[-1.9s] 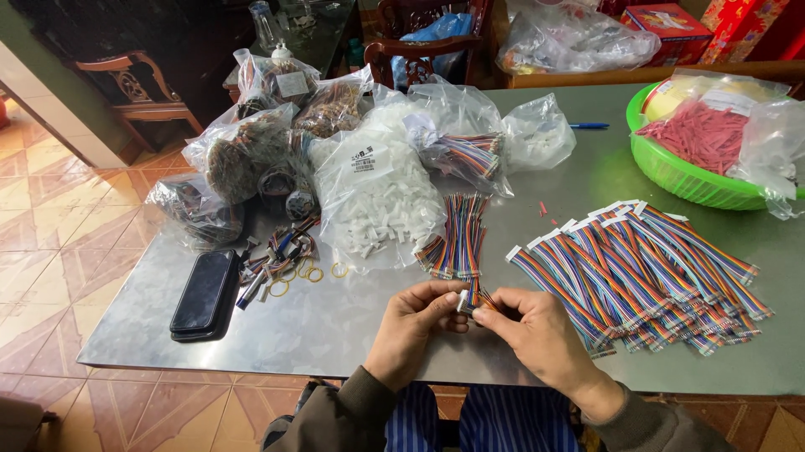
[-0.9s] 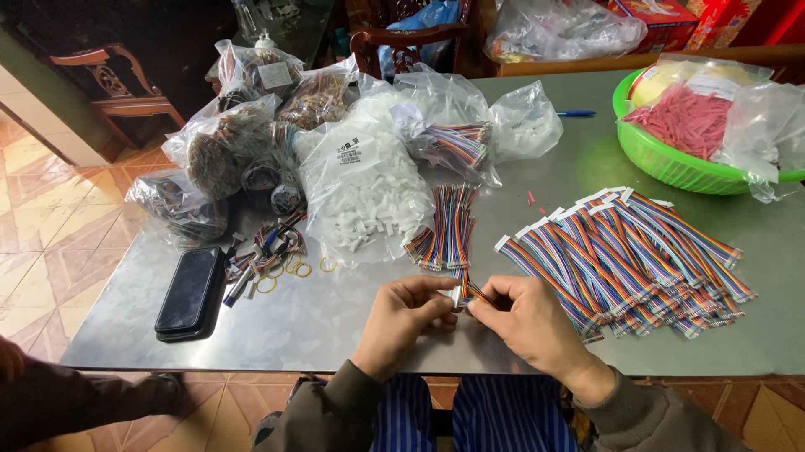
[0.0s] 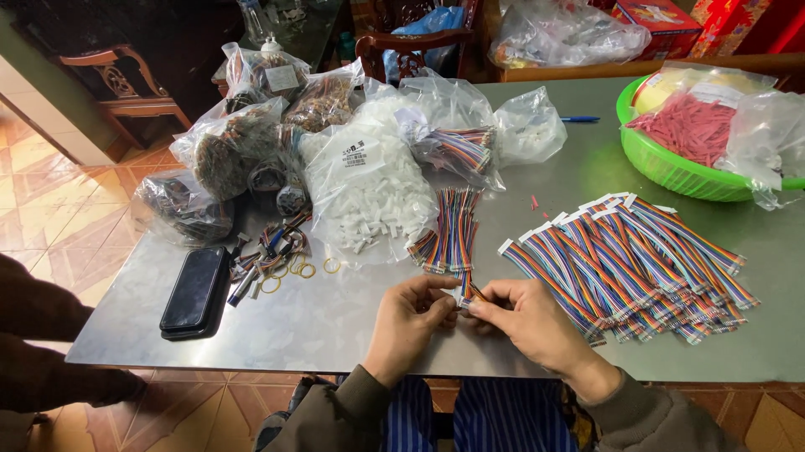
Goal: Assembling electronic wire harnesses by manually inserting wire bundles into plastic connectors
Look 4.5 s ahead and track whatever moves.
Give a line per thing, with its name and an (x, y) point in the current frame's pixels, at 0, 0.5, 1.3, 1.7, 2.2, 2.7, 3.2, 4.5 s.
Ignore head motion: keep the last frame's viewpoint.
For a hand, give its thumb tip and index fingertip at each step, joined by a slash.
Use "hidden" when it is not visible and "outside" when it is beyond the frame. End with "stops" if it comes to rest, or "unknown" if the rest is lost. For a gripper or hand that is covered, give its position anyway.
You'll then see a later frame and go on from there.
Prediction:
rainbow ribbon cable: (477, 296) (476, 296) (478, 299) (477, 302) (477, 299) (475, 299) (474, 314) (497, 345)
left hand: (452, 301)/(460, 286) (453, 301)/(460, 287) (452, 301)/(462, 285) (452, 302)/(460, 287) (452, 298)/(460, 285) (448, 302)/(461, 288) (456, 290)/(451, 315) (453, 290)/(452, 311)

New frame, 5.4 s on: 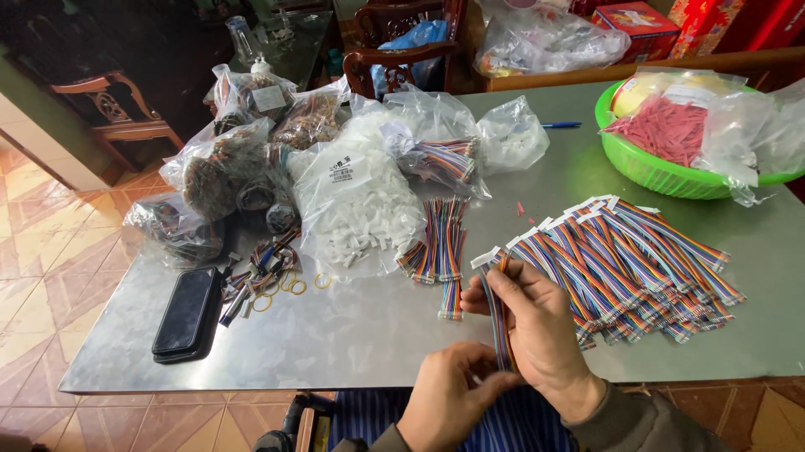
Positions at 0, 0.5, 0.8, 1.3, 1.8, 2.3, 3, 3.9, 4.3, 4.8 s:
rainbow ribbon cable: (498, 319) (447, 277) (446, 276) (489, 315) (478, 377) (492, 360) (491, 378) (492, 376) (497, 373) (467, 324)
white plastic connector: (485, 257) (432, 218) (433, 217) (491, 250) (443, 322) (445, 318) (442, 309) stops
left hand: (518, 377)/(506, 378) (468, 331)/(456, 345) (463, 328)/(449, 347) (492, 374)/(461, 384) (451, 313)/(444, 318) (442, 313)/(447, 309) (436, 307)/(436, 298) (436, 305)/(435, 298) (449, 314)/(446, 299) (447, 313)/(443, 302)
right hand: (491, 274)/(488, 278) (455, 315)/(454, 312) (455, 319)/(453, 316) (494, 276)/(492, 271) (448, 333)/(451, 339) (461, 307)/(459, 312) (457, 314)/(460, 326) (459, 311)/(463, 325) (465, 310)/(469, 324) (460, 312)/(459, 322)

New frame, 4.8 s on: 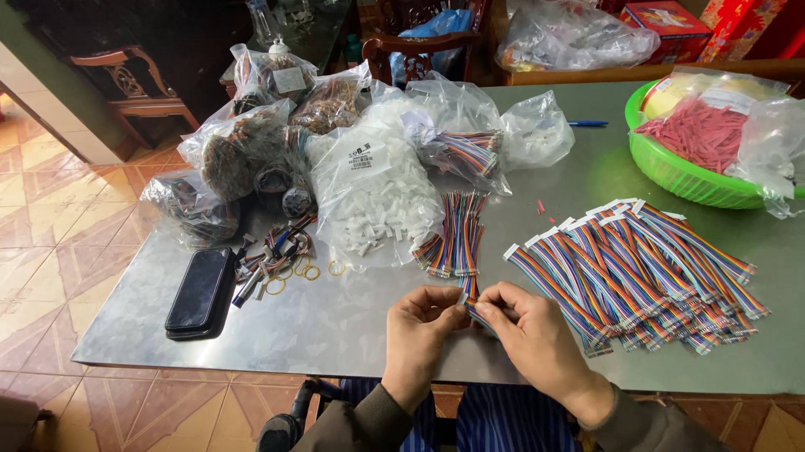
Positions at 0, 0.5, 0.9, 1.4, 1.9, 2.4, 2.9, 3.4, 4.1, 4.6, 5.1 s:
rainbow ribbon cable: (484, 320) (504, 354) (540, 334) (544, 334) (555, 301) (547, 294) stops
white plastic connector: (463, 300) (461, 302) (500, 265) (497, 266) (515, 248) stops
rainbow ribbon cable: hidden hidden hidden (456, 212) (470, 268) (472, 264) (488, 276) (506, 304) (486, 352) (488, 358) (492, 362)
left hand: (465, 307)/(461, 297) (460, 307)/(456, 299) (486, 260)/(450, 256) (433, 240)/(448, 244) (469, 307)/(465, 319) (470, 312)/(466, 325) (480, 323)/(477, 338) (493, 349)/(484, 357) (464, 309)/(460, 316) (465, 305)/(453, 318) (461, 297)/(453, 308)
right hand: (479, 307)/(477, 317) (472, 317)/(472, 318) (511, 287)/(522, 303) (508, 287)/(525, 299) (534, 259)/(538, 261) (478, 304)/(477, 312) (471, 306)/(470, 311) (490, 287)/(490, 290) (458, 318)/(466, 333) (459, 321)/(452, 325) (459, 328)/(479, 339)

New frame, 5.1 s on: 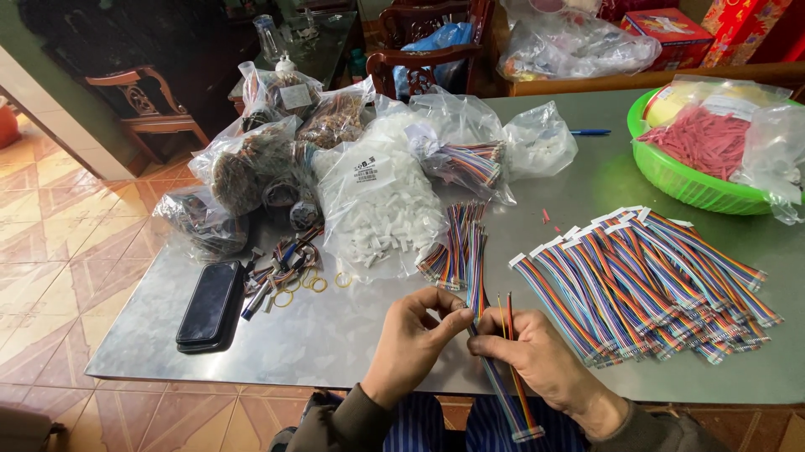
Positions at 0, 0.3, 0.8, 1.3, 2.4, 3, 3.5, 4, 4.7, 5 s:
rainbow ribbon cable: (502, 375) (509, 362) (525, 346) (526, 347) (507, 306) (498, 303) (493, 308) stops
handful of white connectors: hidden hidden hidden (383, 245) (399, 286) stops
left hand: (469, 310)/(462, 322) (467, 306)/(462, 316) (403, 252)/(399, 236) (411, 259)/(405, 247) (468, 315)/(466, 312) (458, 300)/(463, 291) (462, 300)/(471, 290) (464, 305)/(474, 293) (465, 314)/(473, 294) (464, 316)/(472, 298)
right hand: (468, 341)/(488, 353) (470, 326)/(468, 329) (487, 308)/(488, 319) (484, 312)/(490, 324) (488, 308)/(494, 324) (488, 309)/(490, 323) (482, 315)/(489, 331) (484, 318)/(494, 335) (487, 312)/(487, 319) (483, 313)/(479, 324)

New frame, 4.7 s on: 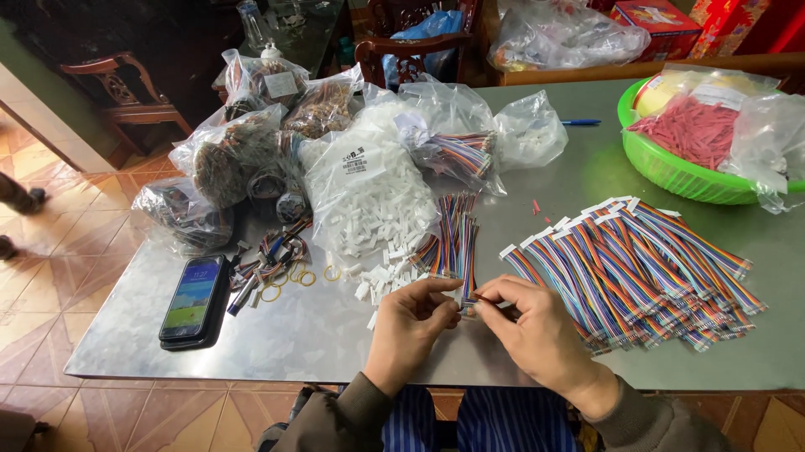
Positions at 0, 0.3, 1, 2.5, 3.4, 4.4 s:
rainbow ribbon cable: (478, 301) (478, 301) (479, 304) (474, 319) (493, 350) (468, 262)
white plastic connector: (457, 300) (455, 299) (459, 300) (458, 298) (459, 299) (458, 204)
left hand: (456, 306)/(463, 286) (454, 308)/(462, 290) (455, 307)/(465, 291) (449, 299)/(445, 323) (451, 294)/(448, 314) (479, 315)/(467, 338)
right hand: (477, 304)/(477, 311) (473, 305)/(469, 315) (471, 311)/(467, 323) (464, 312)/(461, 317) (460, 315)/(459, 323) (476, 307)/(474, 308)

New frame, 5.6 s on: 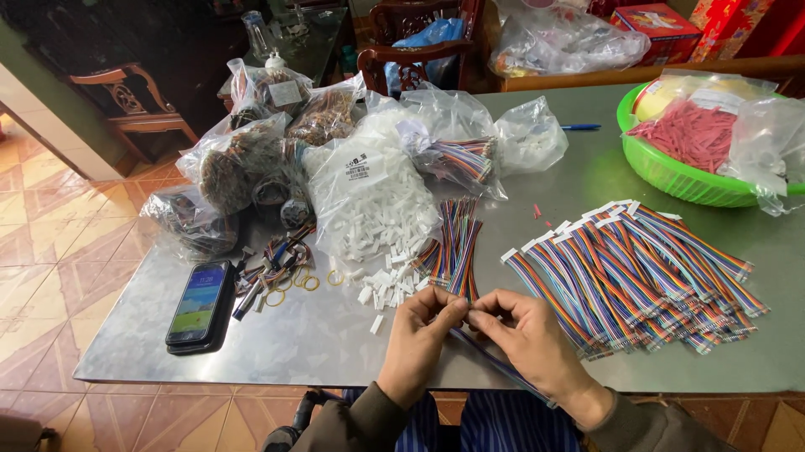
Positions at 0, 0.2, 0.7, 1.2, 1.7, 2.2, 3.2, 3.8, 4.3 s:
rainbow ribbon cable: (502, 364) (514, 357) (517, 368) (523, 371) (520, 377) (516, 370) (488, 329) (491, 335) (516, 360)
left hand: (463, 302)/(461, 314) (464, 308)/(467, 299) (455, 303)/(460, 293) (457, 305)/(463, 297) stops
right hand: (471, 315)/(467, 320) (480, 302)/(482, 309) (477, 308)/(479, 321) (479, 309)/(482, 323) (485, 310)/(487, 324) (478, 310)/(482, 322) (476, 309)/(480, 320) (474, 310)/(474, 325) (486, 323)/(497, 332)

